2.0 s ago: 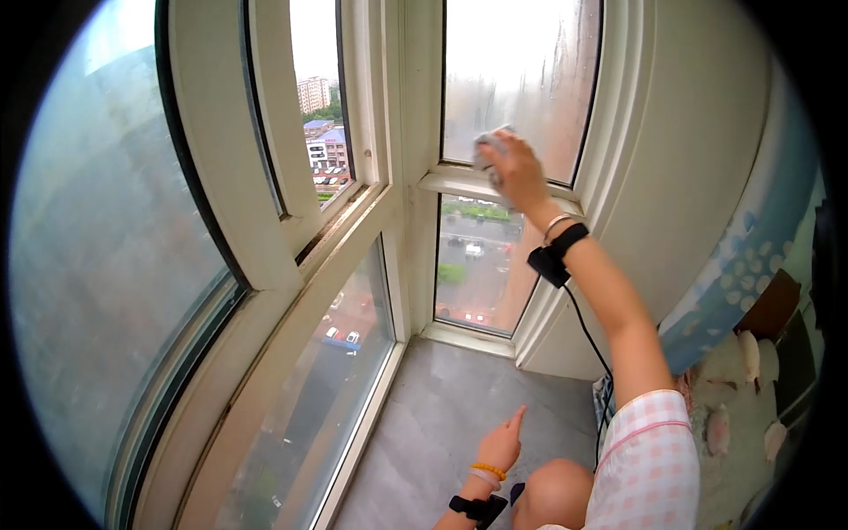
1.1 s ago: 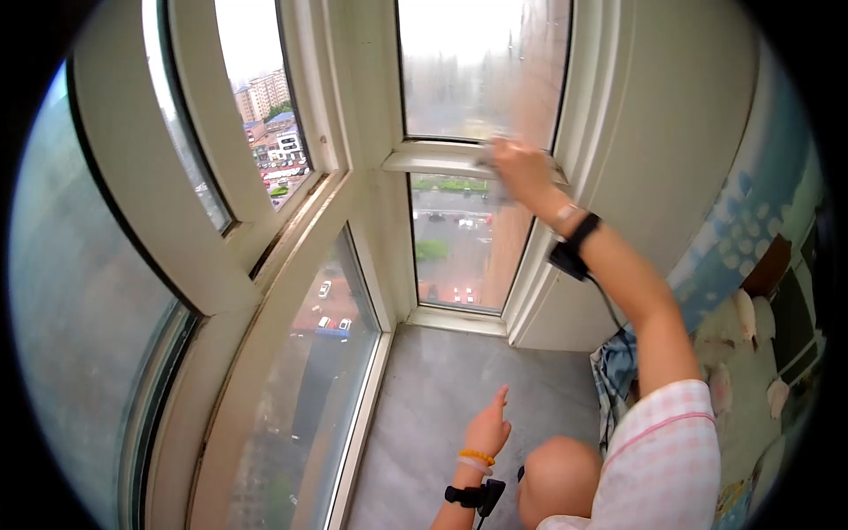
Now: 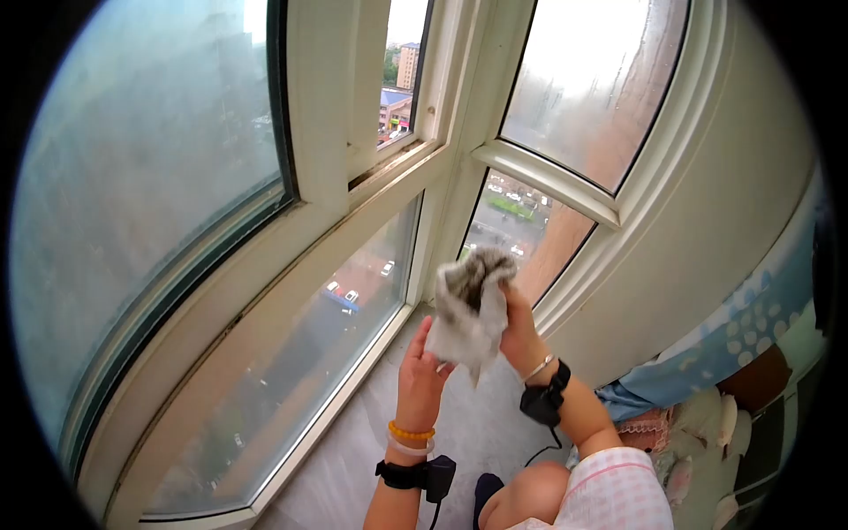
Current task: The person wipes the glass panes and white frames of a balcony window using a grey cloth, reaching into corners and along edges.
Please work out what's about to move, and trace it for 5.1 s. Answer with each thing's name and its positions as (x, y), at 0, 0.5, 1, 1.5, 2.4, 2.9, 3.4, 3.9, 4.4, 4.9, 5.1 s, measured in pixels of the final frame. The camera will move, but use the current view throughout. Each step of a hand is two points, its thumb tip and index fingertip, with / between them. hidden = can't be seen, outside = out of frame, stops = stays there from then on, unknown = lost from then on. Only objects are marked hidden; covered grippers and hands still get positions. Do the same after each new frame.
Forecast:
grey cloth: (470, 307) (437, 339) (633, 145) (605, 179) (483, 142) (595, 213) (598, 214) (526, 342) (502, 335) (654, 199) (651, 198)
left hand: (441, 351)/(432, 318) (428, 354)/(409, 336) (467, 367)/(447, 319) (467, 362)/(452, 315) (464, 362)/(454, 319) (454, 363)/(445, 322) (457, 367)/(450, 326) (471, 360)/(483, 339) (471, 355)/(496, 346) (478, 349)/(469, 322) (483, 350)/(475, 323)
right hand: (498, 285)/(476, 272) (465, 345)/(446, 317) (635, 159)/(646, 131) (608, 190)/(611, 181) (482, 146)/(485, 136) (598, 222)/(605, 198) (597, 232)/(615, 200) (534, 340)/(519, 328) (502, 365)/(504, 324) (620, 202)/(621, 198) (612, 204)/(613, 203)

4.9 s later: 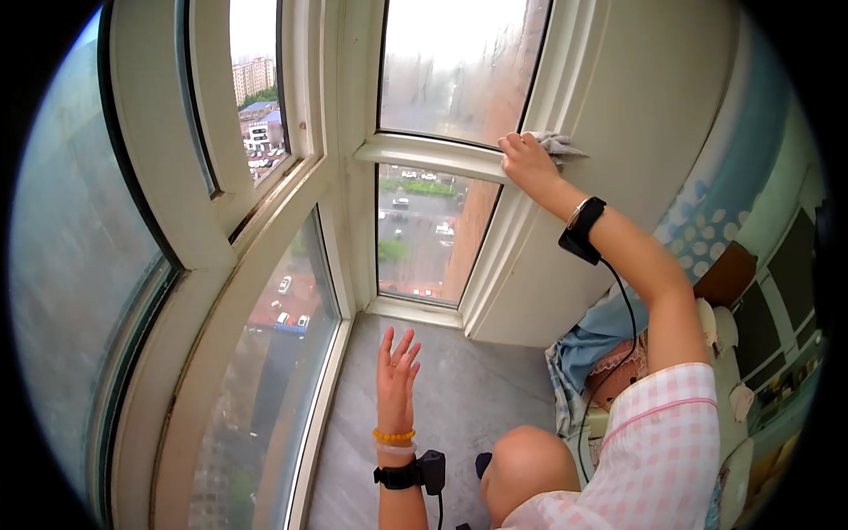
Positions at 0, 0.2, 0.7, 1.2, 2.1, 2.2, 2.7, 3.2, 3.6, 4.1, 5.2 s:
grey cloth: (550, 146) (547, 146) (535, 131) (533, 135) (524, 146) (501, 172) (370, 141) (472, 169) (428, 148) (409, 142) (411, 147)
left hand: (405, 354)/(392, 329) (412, 353)/(399, 327) (408, 355)/(396, 326) (409, 359)/(398, 330) (409, 364)/(395, 336) (404, 360)/(389, 333) (401, 364)/(386, 341) stops
right hand: (514, 160)/(514, 156) (507, 164)/(508, 163) (518, 170)/(511, 164) (514, 172)/(513, 167) (523, 190)/(521, 193) (512, 173)/(500, 182) (368, 160)/(360, 159) (482, 181)/(475, 179) (394, 160)/(393, 154) (376, 153)/(372, 146) (360, 164)/(362, 145)

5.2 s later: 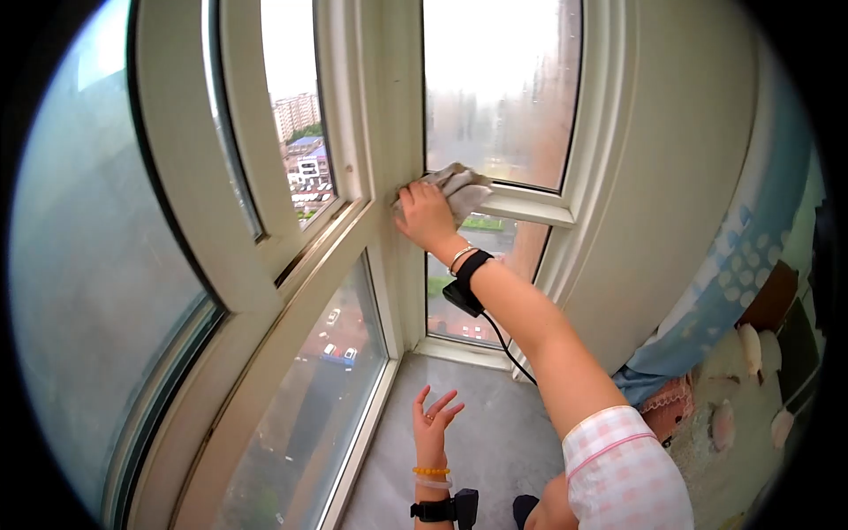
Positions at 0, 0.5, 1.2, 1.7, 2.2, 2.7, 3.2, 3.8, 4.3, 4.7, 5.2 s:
grey cloth: (453, 191) (558, 211) (574, 222) (498, 331) (558, 205) (573, 268) (546, 340) (562, 131) (570, 45) (554, 234) (546, 253)
right hand: (404, 210)/(405, 191) (496, 210)/(496, 203) (546, 221)/(549, 205) (509, 362)/(516, 309) (574, 349)/(583, 313) (546, 365)/(553, 334) (566, 323)/(557, 273) (566, 163)/(568, 161) (589, 51)/(577, 44) (560, 239)/(557, 232) (548, 287)/(545, 282)

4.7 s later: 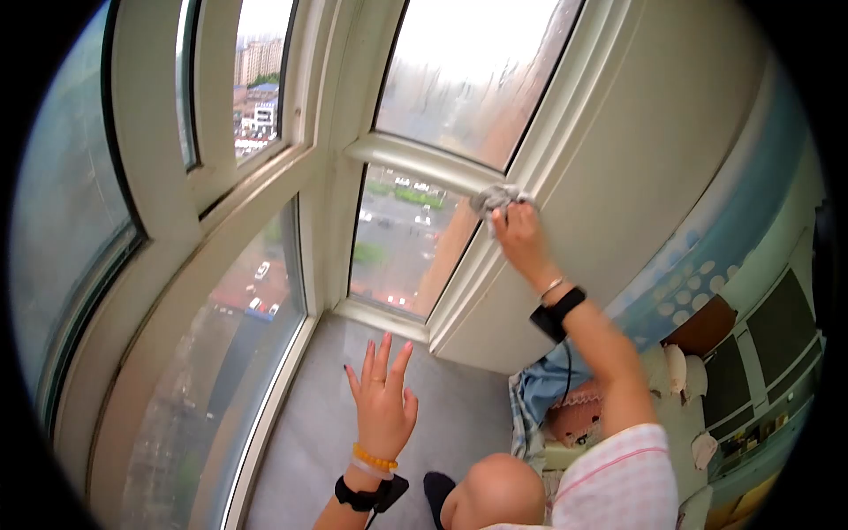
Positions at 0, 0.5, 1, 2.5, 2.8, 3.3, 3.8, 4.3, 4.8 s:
grey cloth: (501, 203) (489, 221) (443, 304) (340, 299) (407, 326) (339, 299) (347, 298) (412, 319) (357, 297)
left hand: (404, 382)/(408, 336) (418, 398)/(432, 359) unknown
right hand: (507, 210)/(505, 202) (485, 256)/(482, 249) (464, 280)/(460, 274) (350, 302)/(350, 300) (414, 328)/(416, 320) (341, 301)/(341, 293) (347, 302)/(344, 294) (415, 320)/(413, 312) (349, 298)/(351, 293)

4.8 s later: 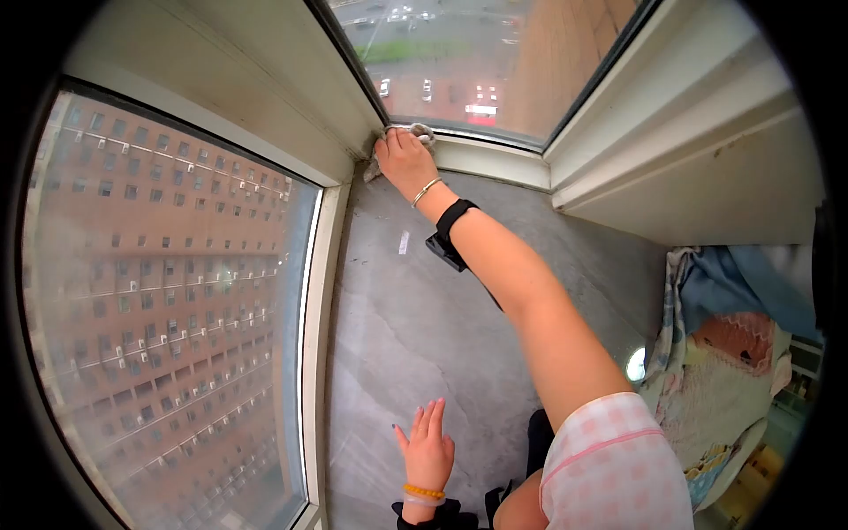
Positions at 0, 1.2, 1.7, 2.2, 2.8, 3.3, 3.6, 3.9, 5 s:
grey cloth: (398, 146) (511, 188) (465, 372) (442, 383) (502, 228) outside (461, 133) hidden hidden
left hand: (444, 437)/(441, 401) (434, 451)/(433, 420) (433, 409)/(429, 368) (414, 423)/(407, 408) (484, 450)/(473, 437) (467, 412)/(439, 386) (455, 411)/(428, 384) (431, 410)/(401, 384) unknown
right hand: (384, 153)/(385, 142) (523, 205)/(528, 187) (489, 366)/(445, 348) (461, 373)/(456, 324) (520, 272)/(535, 163) (370, 18)/(319, 4) (473, 158)/(457, 147) unknown

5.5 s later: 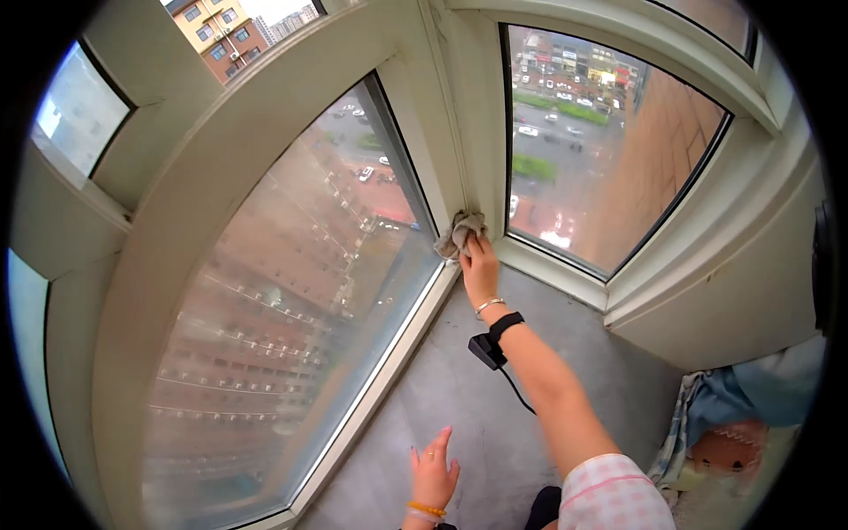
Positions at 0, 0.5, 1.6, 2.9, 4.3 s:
grey cloth: (460, 233) (407, 75) (689, 179) hidden hidden
large sliding window sash: (29, 325) (29, 325) (29, 325) hidden (54, 225)
left hand: (454, 463)/(447, 430) (464, 460)/(462, 427) (312, 503)/(331, 499) unknown
right hand: (462, 249)/(466, 229) (399, 107)/(397, 59) (709, 187)/(729, 133) unknown

